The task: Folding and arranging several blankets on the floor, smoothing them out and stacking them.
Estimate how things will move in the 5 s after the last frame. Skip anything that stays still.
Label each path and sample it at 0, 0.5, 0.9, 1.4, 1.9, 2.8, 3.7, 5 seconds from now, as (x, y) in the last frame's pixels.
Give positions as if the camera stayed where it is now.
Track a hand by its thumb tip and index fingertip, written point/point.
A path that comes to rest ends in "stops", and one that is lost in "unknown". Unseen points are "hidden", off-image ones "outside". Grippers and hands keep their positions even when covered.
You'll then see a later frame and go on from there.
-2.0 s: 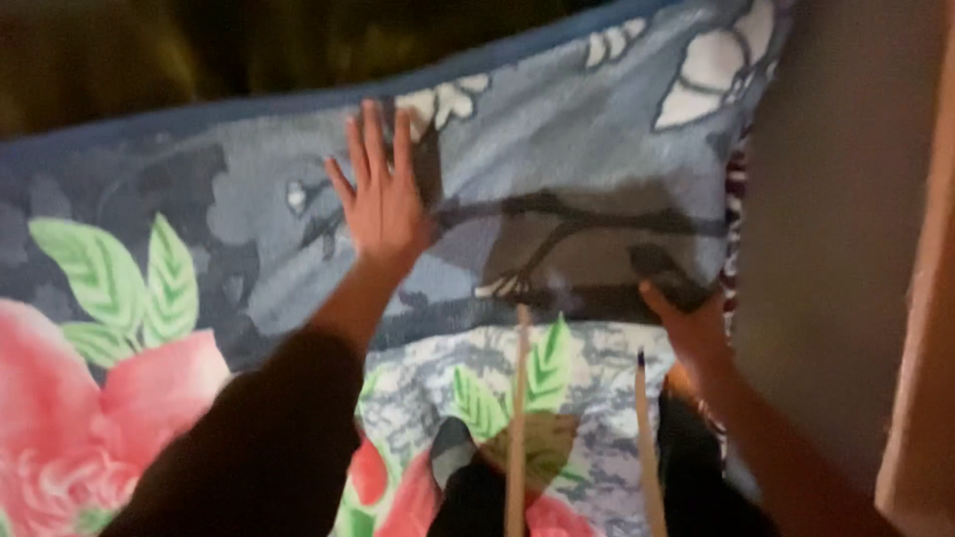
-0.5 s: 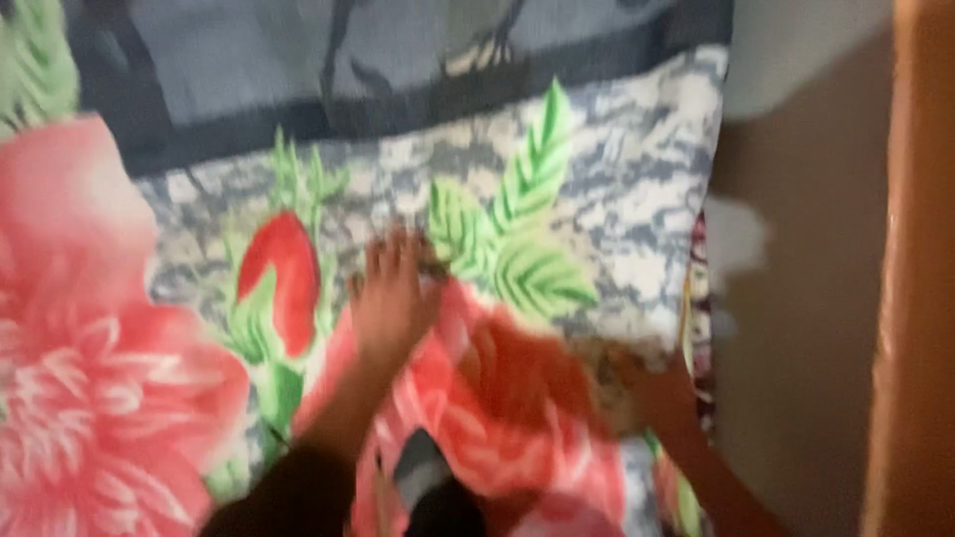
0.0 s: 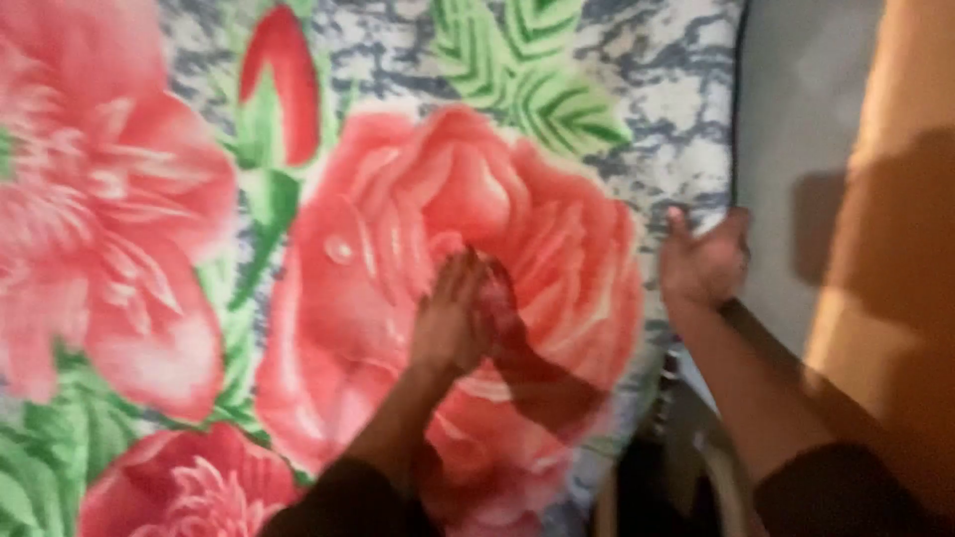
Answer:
grey floral blanket: (358, 268) (341, 280) (336, 225) (341, 129) (365, 234) (345, 385) (389, 486) outside
left hand: (486, 316)/(481, 262) (475, 344)/(470, 287) (448, 278)/(442, 234) (463, 216)/(454, 161) (496, 295)/(490, 246) (459, 432)/(456, 395) (477, 514)/(467, 481) outside
right hand: (663, 214)/(711, 223) (553, 332)/(634, 321) (587, 311)/(620, 306) (560, 208)/(597, 198) (596, 217)/(632, 224) (536, 399)/(562, 373) (550, 480)/(566, 464) outside

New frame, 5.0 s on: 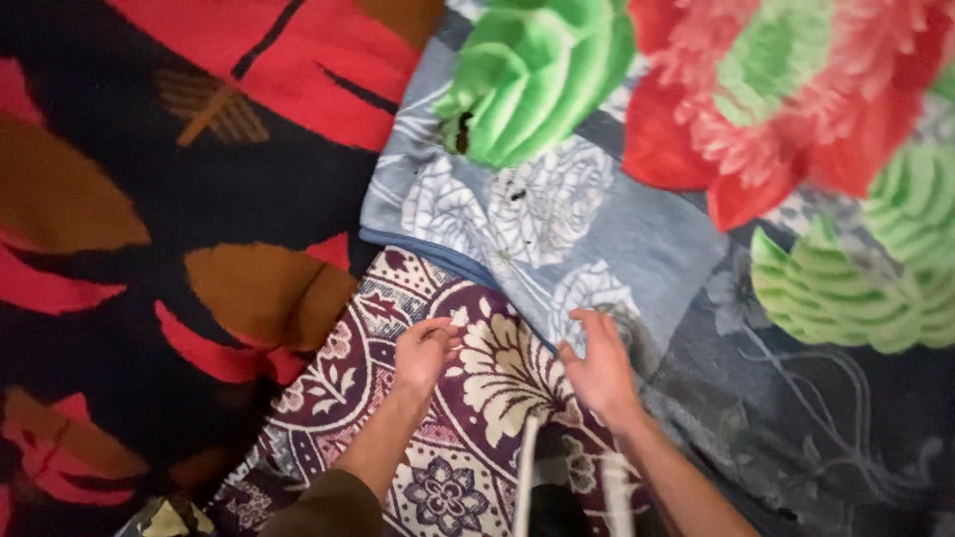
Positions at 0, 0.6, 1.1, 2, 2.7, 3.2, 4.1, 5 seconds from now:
grey floral blanket: (716, 194) (574, 154) (578, 176) (622, 217) (633, 240) (711, 174) outside outside
left hand: (446, 330)/(449, 321) (415, 251)/(398, 271) (378, 245)/(375, 259) (475, 137)/(472, 137) (476, 185)/(480, 185) (467, 124)/(461, 118) unknown
right hand: (566, 343)/(574, 313) (462, 288)/(469, 266) (483, 292)/(489, 283) (575, 381)/(570, 380) (731, 436)/(710, 421) (813, 435)/(808, 420) unknown

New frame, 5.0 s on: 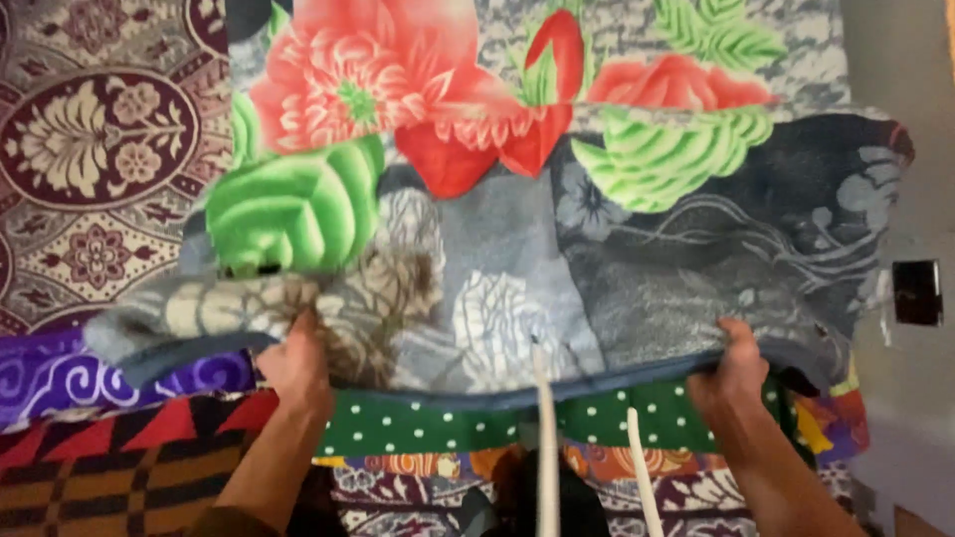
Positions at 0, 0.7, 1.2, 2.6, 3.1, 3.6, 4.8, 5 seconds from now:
grey floral blanket: (530, 186) (507, 264) (527, 228) (513, 192) outside (538, 346) (511, 330) (511, 330)
left hand: (319, 305)/(307, 341) (261, 477)/(247, 500) (269, 425)/(240, 444) (344, 235)/(347, 194) outside outside/(270, 513) (639, 451)/(634, 421) (635, 459)/(631, 432)
right hand: (720, 315)/(742, 343) (747, 442)/(796, 458) (699, 422)/(741, 423) unknown

